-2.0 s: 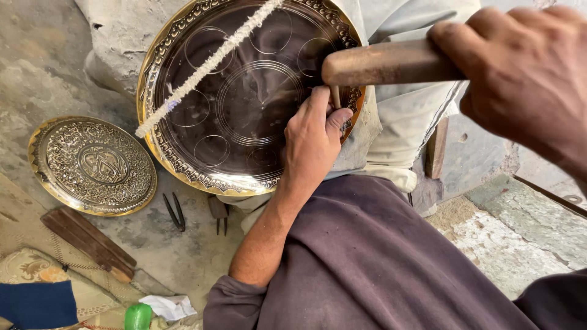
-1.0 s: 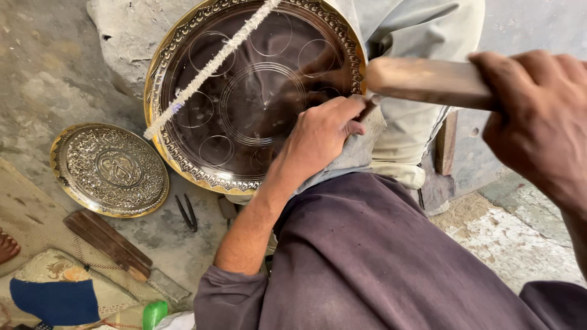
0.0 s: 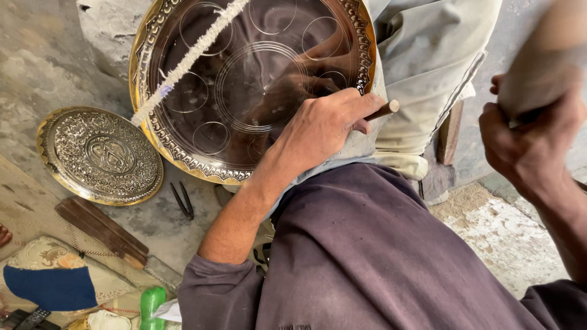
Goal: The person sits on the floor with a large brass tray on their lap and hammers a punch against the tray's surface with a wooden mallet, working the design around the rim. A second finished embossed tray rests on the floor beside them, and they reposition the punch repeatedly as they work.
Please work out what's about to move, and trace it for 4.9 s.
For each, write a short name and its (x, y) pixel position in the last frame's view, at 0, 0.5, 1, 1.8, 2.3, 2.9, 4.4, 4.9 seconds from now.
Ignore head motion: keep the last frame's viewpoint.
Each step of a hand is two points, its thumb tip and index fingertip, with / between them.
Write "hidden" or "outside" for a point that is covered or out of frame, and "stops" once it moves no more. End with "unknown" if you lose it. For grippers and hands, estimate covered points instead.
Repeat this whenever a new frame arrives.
wooden mallet stick: (541, 69) (459, 85) (483, 44) (432, 41) (483, 72) (513, 129) (439, 111) (446, 93)
small metal punch: (378, 113) (368, 102) (350, 93) (333, 93) (353, 107) (365, 143) (354, 126) (341, 113)
left hand: (363, 119)/(386, 100) (363, 113)/(367, 92) (359, 114)/(345, 93) (347, 112)/(327, 97) (353, 125)/(346, 105) (346, 142)/(376, 138) (346, 136)/(357, 115) (340, 131)/(334, 112)
right hand: (505, 93)/(513, 72) (494, 92)/(502, 65) (488, 88)/(485, 44) (474, 64)/(470, 23) (485, 109)/(486, 66) (471, 138)/(486, 112) (437, 126)/(446, 100) (441, 117)/(449, 89)

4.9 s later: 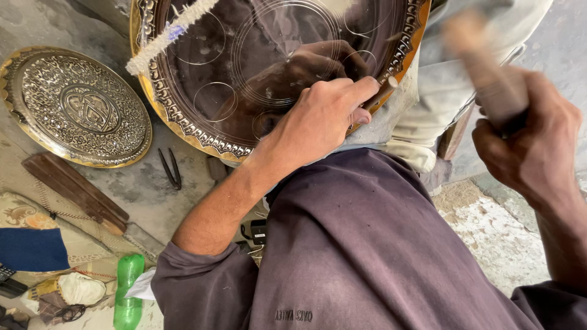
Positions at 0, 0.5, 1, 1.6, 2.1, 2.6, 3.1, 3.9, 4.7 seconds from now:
large round brass tray: (280, 42) (280, 42) (280, 42) (280, 42) (280, 54) (284, 56) (279, 41) (277, 28) (277, 28)
wooden mallet stick: (495, 87) (489, 60) (434, 86) (420, 96) (429, 72) outside (533, 27) outside outside
small metal punch: (379, 94) (366, 86) (353, 86) (343, 95) (166, 158) (251, 170) (221, 168) (412, 14) (430, 45)
left hand: (373, 115)/(371, 92) (365, 108)/(356, 88) (356, 105)/(344, 86) (347, 108)/(334, 93) (193, 162)/(176, 152) (274, 168)/(261, 164) (244, 166)/(229, 160) (423, 37)/outside (433, 59)/(453, 26)
right hand: (483, 113)/(500, 82) (482, 113)/(484, 71) (480, 105)/(474, 61) (457, 126)/(456, 92) (388, 98)/(431, 64) outside (472, 66)/(513, 42) (578, 49)/outside outside

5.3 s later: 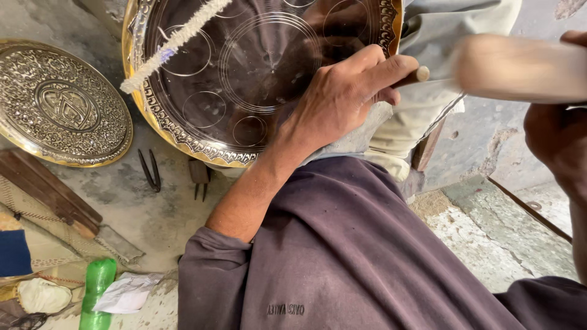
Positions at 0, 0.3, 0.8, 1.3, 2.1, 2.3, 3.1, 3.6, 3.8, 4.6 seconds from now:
wooden mallet stick: (537, 71) (581, 63) (501, 55) (542, 32) (498, 40) (455, 49) (467, 27) (518, 102) (496, 128) (475, 114)
small metal punch: (404, 80) (403, 76) (388, 76) (382, 72) (368, 69) (358, 73) (356, 74) (383, 111) (388, 126) (384, 113)
left hand: (403, 92)/(418, 63) (399, 88)/(414, 62) (392, 91)/(400, 54) (379, 80)/(388, 50) (383, 84)/(367, 62) (374, 84)/(352, 66) (374, 89)/(355, 77) (377, 118)/(396, 97) (376, 125)/(399, 114) (372, 121)/(394, 98)
right hand: (546, 67)/(545, 26) (543, 66)/(539, 24) (534, 64)/(525, 23) (529, 61)/(516, 19) (517, 65)/(498, 23) (510, 66)/(491, 25) (513, 73)/(496, 36) (525, 118)/(529, 95) (503, 124)/(510, 115) (494, 123)/(501, 106)

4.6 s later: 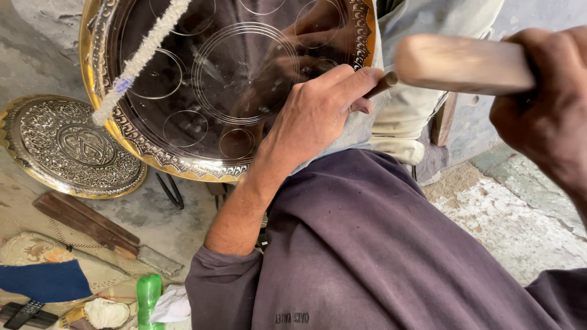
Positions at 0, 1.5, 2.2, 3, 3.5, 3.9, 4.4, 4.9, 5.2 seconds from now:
wooden mallet stick: (486, 67) (457, 29) (435, 37) (500, 54) (455, 118) (451, 112) (498, 90) (435, 96) (474, 80)
small metal punch: (377, 88) (350, 73) (332, 83) (352, 95) (367, 126) (369, 128) (364, 124) (356, 121) (350, 110)
left hand: (367, 99)/(383, 69) (361, 93)/(343, 70) (349, 95)/(326, 85) (359, 116)/(349, 89) (355, 131)/(377, 113) (358, 135)/(372, 117) (353, 131)/(370, 111) (349, 128)/(358, 108) (350, 128)/(346, 105)
right hand: (511, 72)/(516, 50) (510, 49)/(506, 30) (492, 42)/(475, 7) (503, 90)/(506, 58) (473, 115)/(488, 95) (460, 104)/(468, 82) (454, 97)/(462, 83) (459, 97)/(472, 82) (449, 98)/(461, 84)

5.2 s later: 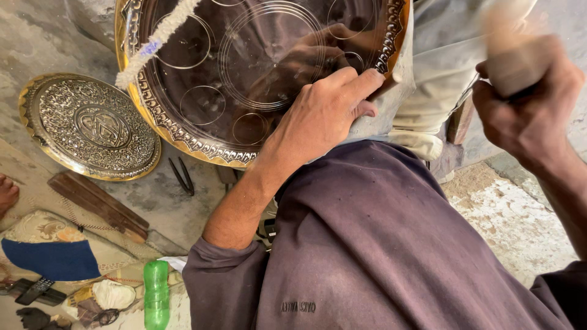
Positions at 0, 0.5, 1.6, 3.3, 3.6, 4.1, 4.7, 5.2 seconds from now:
large round brass tray: (262, 44) (262, 44) (262, 44) hidden (303, 59) (284, 33) stops
wooden mallet stick: (515, 60) (489, 50) (436, 67) (404, 141) (404, 141) (404, 141) (437, 109) outside
small metal punch: (380, 89) (372, 84) (350, 80) (210, 198) (168, 173) (201, 196) (413, 45) (440, 22)
white rope: (155, 41) (155, 41) (155, 41) hidden (268, 0) (293, 40) stops
left hand: (378, 108)/(377, 83) (371, 100)/(361, 81) (357, 98)/(339, 84) (231, 185)/(213, 169) (187, 163)/(156, 136) (224, 179)/(210, 175) (427, 69)/(426, 29) (441, 48)/(455, 5)
right hand: (485, 80)/(499, 66) (489, 82)/(508, 54) (492, 81)/(484, 42) unknown

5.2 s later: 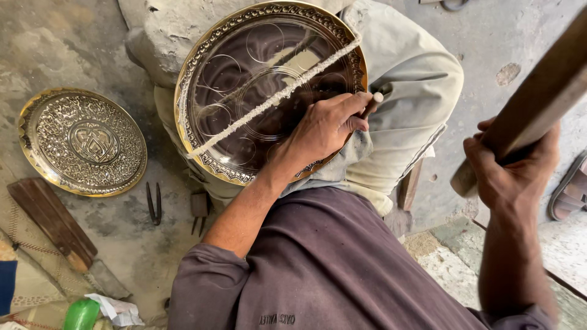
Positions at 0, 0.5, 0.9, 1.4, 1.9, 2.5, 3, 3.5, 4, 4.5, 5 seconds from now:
wooden mallet stick: (532, 101) (515, 106) (476, 115) (508, 104) (456, 108) (426, 106) (426, 86) (445, 96) (478, 133) (423, 165) (470, 158)
small metal punch: (370, 109) (374, 120) (375, 119) (371, 119) (365, 116) (351, 116) (346, 111) (345, 117) (356, 134) (358, 155) (356, 147)
left hand: (371, 125)/(377, 101) (365, 127)/(381, 110) (367, 129)/(378, 111) (364, 130)/(376, 108) (363, 129)/(368, 107) (359, 129)/(350, 107) (357, 127)/(341, 115) (356, 133)/(341, 120) (358, 148)/(358, 126) (347, 154)/(366, 145) (348, 154)/(361, 140)
right hand: (474, 142)/(505, 113) (491, 136)/(495, 115) (489, 124)/(491, 104) (490, 127)/(485, 104) (483, 122)/(475, 95) (477, 118)/(470, 96) (471, 107)/(462, 78) (463, 114)/(449, 93) (469, 145)/(467, 124) (454, 174)/(456, 154) (456, 169)/(457, 146)

